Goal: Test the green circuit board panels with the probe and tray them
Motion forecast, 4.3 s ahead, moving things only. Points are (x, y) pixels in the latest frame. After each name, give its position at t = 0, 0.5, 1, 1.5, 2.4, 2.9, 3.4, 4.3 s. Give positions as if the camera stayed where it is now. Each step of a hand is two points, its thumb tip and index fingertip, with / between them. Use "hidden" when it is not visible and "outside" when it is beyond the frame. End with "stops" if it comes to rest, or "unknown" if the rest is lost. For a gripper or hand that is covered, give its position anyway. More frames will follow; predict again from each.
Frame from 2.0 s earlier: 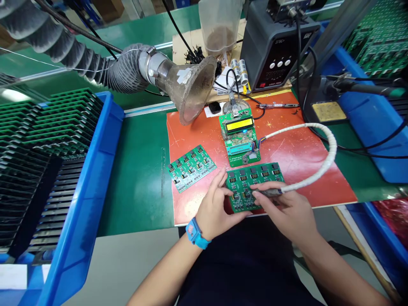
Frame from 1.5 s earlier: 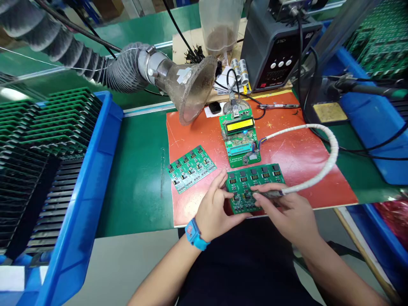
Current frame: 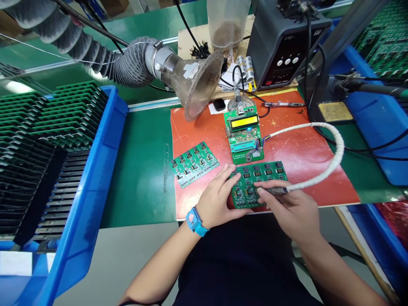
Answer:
test probe with white wrapped cable: (277, 190) (264, 194) (260, 194) (260, 194) (261, 195) (261, 194) (261, 194) (265, 194)
right hand: (261, 190)/(259, 187) (248, 193)/(248, 189) (247, 192)/(246, 189) (248, 193)/(247, 191) (248, 193)/(246, 191) (248, 194)/(246, 191) (247, 193)/(246, 191) (249, 193)/(249, 190)

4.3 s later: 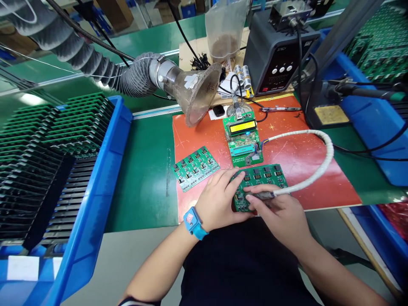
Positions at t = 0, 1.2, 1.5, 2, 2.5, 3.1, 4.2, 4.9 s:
test probe with white wrapped cable: (265, 196) (309, 185) (308, 185) (311, 186) stops
green circuit board panel: (258, 189) (198, 168) stops
left hand: (254, 212)/(249, 173) (245, 213)/(244, 190) (247, 216)/(242, 187) (246, 218)/(239, 195) (248, 218)/(238, 192) (247, 216)/(246, 190) (257, 212)/(259, 189) (257, 210)/(258, 188)
right hand: (249, 195)/(249, 192) (292, 185)/(291, 181) (289, 186)/(290, 183) (290, 187)/(291, 183) (290, 188)/(291, 184) stops

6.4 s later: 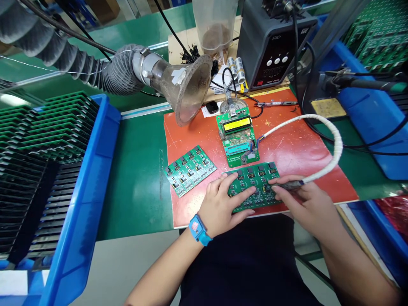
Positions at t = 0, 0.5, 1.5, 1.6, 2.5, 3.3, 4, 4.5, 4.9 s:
test probe with white wrapped cable: (291, 184) (293, 184) (292, 182) (292, 182) (290, 182) (292, 184) (284, 188) (281, 188) (278, 187)
left hand: (253, 211)/(253, 189) (253, 210)/(253, 188) (253, 211)/(253, 188) (253, 211)/(252, 187) (251, 212)/(244, 182) stops
right hand: (274, 187)/(274, 183) (275, 184)/(275, 183) (275, 185)/(275, 182) (275, 185)/(275, 182) (274, 185)/(275, 182) (275, 186)/(275, 183) (268, 189)/(268, 187) (264, 189)/(264, 186) (263, 187)/(262, 187)

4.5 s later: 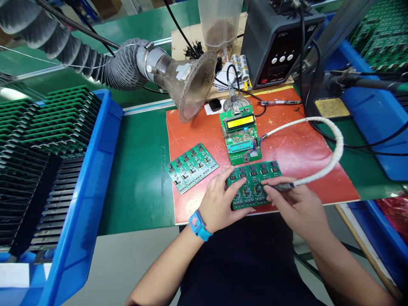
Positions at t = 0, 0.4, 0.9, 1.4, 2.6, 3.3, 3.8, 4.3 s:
test probe with white wrapped cable: (283, 186) (281, 186) (281, 186) (281, 185) (281, 185) (284, 185) (273, 188) (272, 188)
left hand: (253, 210)/(245, 178) (253, 211)/(245, 179) (253, 211)/(245, 179) (253, 210)/(245, 178) (253, 210)/(241, 187) stops
right hand: (267, 187)/(266, 184) (265, 185)/(265, 185) (266, 186)/(264, 184) (265, 186)/(264, 184) (266, 186)/(265, 184) (267, 186)/(266, 184) (257, 188)/(257, 186) (256, 189)/(256, 187)

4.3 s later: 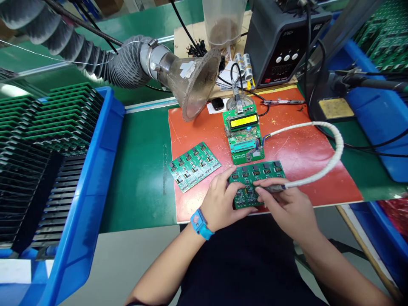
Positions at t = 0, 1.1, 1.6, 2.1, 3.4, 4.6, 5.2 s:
test probe with white wrapped cable: (275, 188) (271, 188) (272, 188) (271, 188) (273, 188) (258, 191) (258, 191)
left hand: (255, 209)/(244, 187) (254, 209)/(244, 187) (255, 209)/(245, 187) (254, 209)/(244, 187) (252, 214)/(244, 174) stops
right hand: (259, 188)/(259, 186) (255, 188)/(256, 187) (255, 187)/(255, 187) (256, 188)/(255, 188) (258, 186)/(256, 187) (245, 190)/(244, 190) (245, 191)/(244, 190)

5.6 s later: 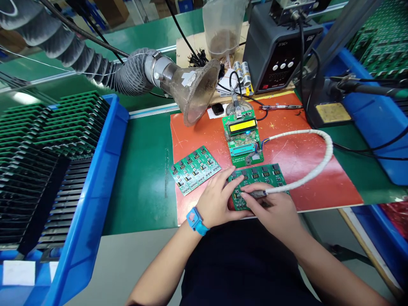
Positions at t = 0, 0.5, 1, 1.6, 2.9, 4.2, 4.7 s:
test probe with white wrapped cable: (258, 194) (258, 194) (258, 194) (258, 194) (312, 182) stops
green circuit board panel: (257, 188) (257, 188) (257, 188) (257, 188) (195, 173) stops
left hand: (252, 214)/(244, 178) (252, 215)/(244, 178) (253, 219)/(245, 177) (252, 215)/(244, 177) (191, 192)/(175, 163) (243, 215)/(241, 188) (243, 216)/(239, 195)
right hand: (245, 194)/(244, 193) (245, 193)/(244, 193) (245, 193)/(244, 193) (245, 193)/(244, 193) (293, 181)/(290, 179) (287, 183)/(287, 183) (289, 185)/(288, 184)

